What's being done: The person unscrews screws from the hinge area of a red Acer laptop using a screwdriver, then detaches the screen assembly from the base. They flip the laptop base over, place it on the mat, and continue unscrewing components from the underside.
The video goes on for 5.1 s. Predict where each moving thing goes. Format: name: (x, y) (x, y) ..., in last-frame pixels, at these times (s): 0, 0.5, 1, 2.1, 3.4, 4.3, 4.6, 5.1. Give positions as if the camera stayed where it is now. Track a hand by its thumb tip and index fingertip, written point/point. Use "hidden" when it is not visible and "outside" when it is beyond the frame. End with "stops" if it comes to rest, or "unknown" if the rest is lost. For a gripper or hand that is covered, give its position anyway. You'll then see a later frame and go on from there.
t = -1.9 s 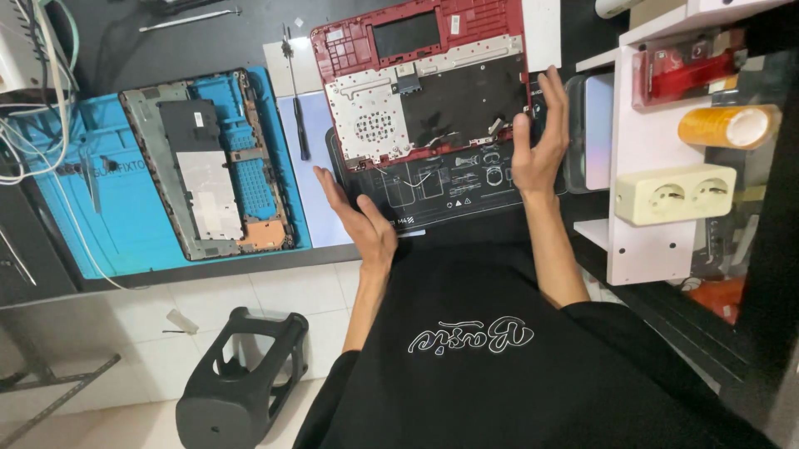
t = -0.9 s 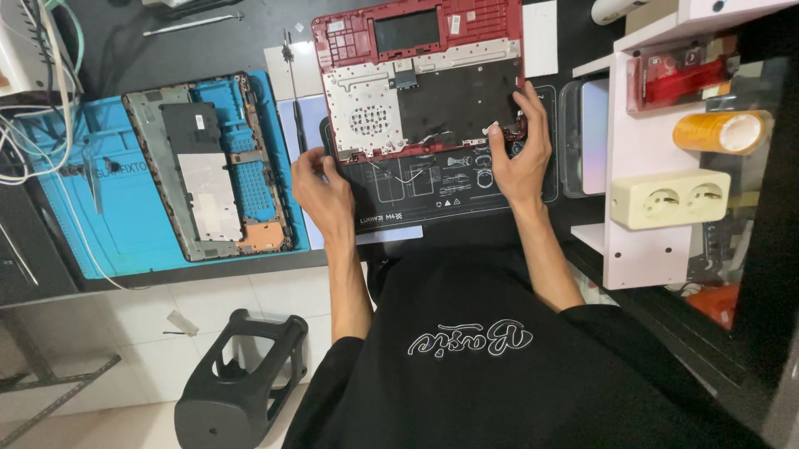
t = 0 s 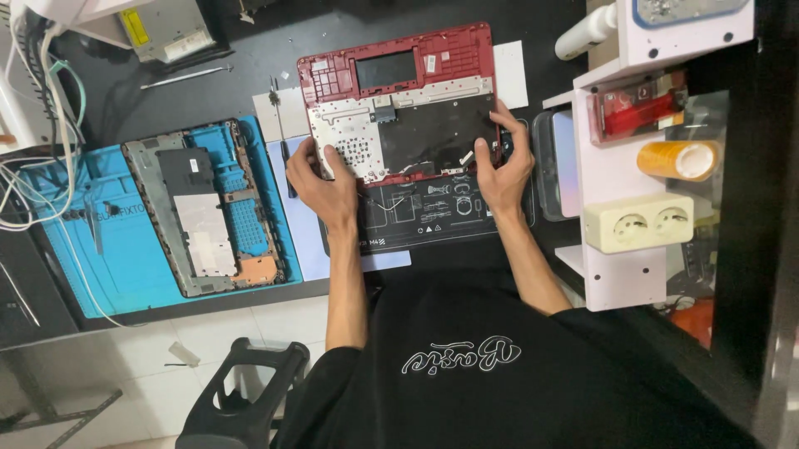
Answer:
red laptop top case: (399, 105) (406, 98) (423, 98) (414, 142) (407, 151) (404, 92) stops
left hand: (328, 150)/(310, 139) (314, 155)/(306, 140) (319, 152)/(311, 140) (294, 171)/(312, 155) (305, 159)/(316, 153) (307, 99)/(302, 93) (313, 103)/(300, 94) (338, 108)/(313, 75)
right hand: (483, 141)/(495, 115) (507, 136)/(516, 107) (507, 140)/(515, 107) (564, 118)/(507, 95) (482, 132)/(484, 107) (473, 75)/(493, 39) (471, 74)/(494, 36) (464, 80)/(496, 39)

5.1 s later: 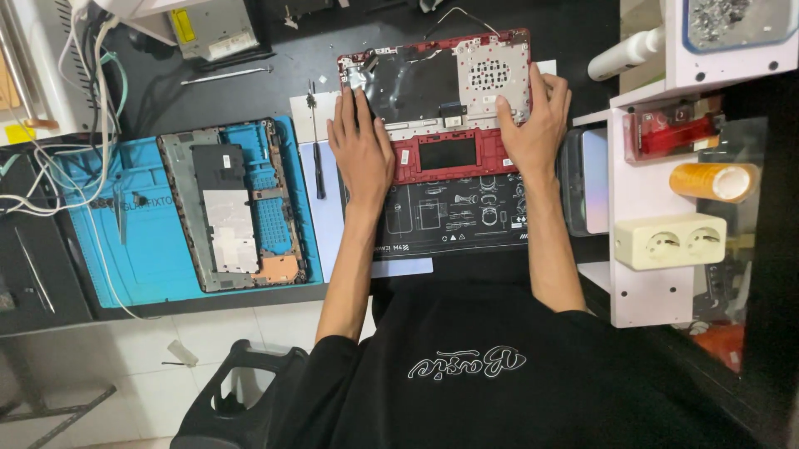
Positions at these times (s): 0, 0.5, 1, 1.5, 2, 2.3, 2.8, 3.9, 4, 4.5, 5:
black-handled screwdriver: (316, 150) (317, 148) (471, 176) (591, 77) outside outside outside outside outside outside outside
left hand: (378, 122)/(358, 90) (316, 149)/(304, 149) (384, 120)/(378, 109) (425, 71)/(418, 54) (442, 27)/(438, 11) (442, 27)/(434, 14) (437, 27)/(437, 6) (427, 25)/(430, 2) (427, 26)/(429, 3) (435, 25)/(437, 2) (434, 23)/(437, 2)
right hand: (500, 102)/(533, 66) (503, 100)/(533, 63) (486, 102)/(499, 57) (498, 63)/(500, 44) (522, 24)/(528, 7) (520, 23)/(527, 7) (527, 16)/(534, 7) (549, 3)/(540, 8) (546, 5)/(539, 8) (535, 11)/(541, 6) (540, 10)/(546, 11)

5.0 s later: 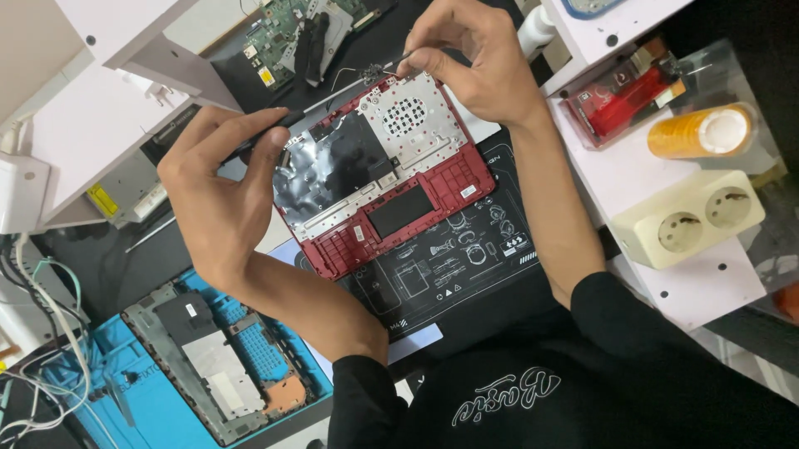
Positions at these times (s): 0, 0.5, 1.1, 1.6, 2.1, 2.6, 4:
black-handled screwdriver: (300, 115) (299, 113) (297, 115) (296, 114) (290, 122) (292, 76) (362, 68)
left hand: (284, 134)/(273, 112) (282, 137)/(274, 112) (280, 137)/(272, 112) (281, 136)/(273, 111) (272, 130)/(258, 110) (253, 59)/(247, 55) (357, 49)/(348, 46)
right hand: (412, 56)/(420, 54) (409, 60)/(419, 56) (407, 61)/(413, 57) (406, 64)/(410, 57) (391, 82)/(396, 76) (399, 71)/(404, 67) (410, 64)/(406, 47)

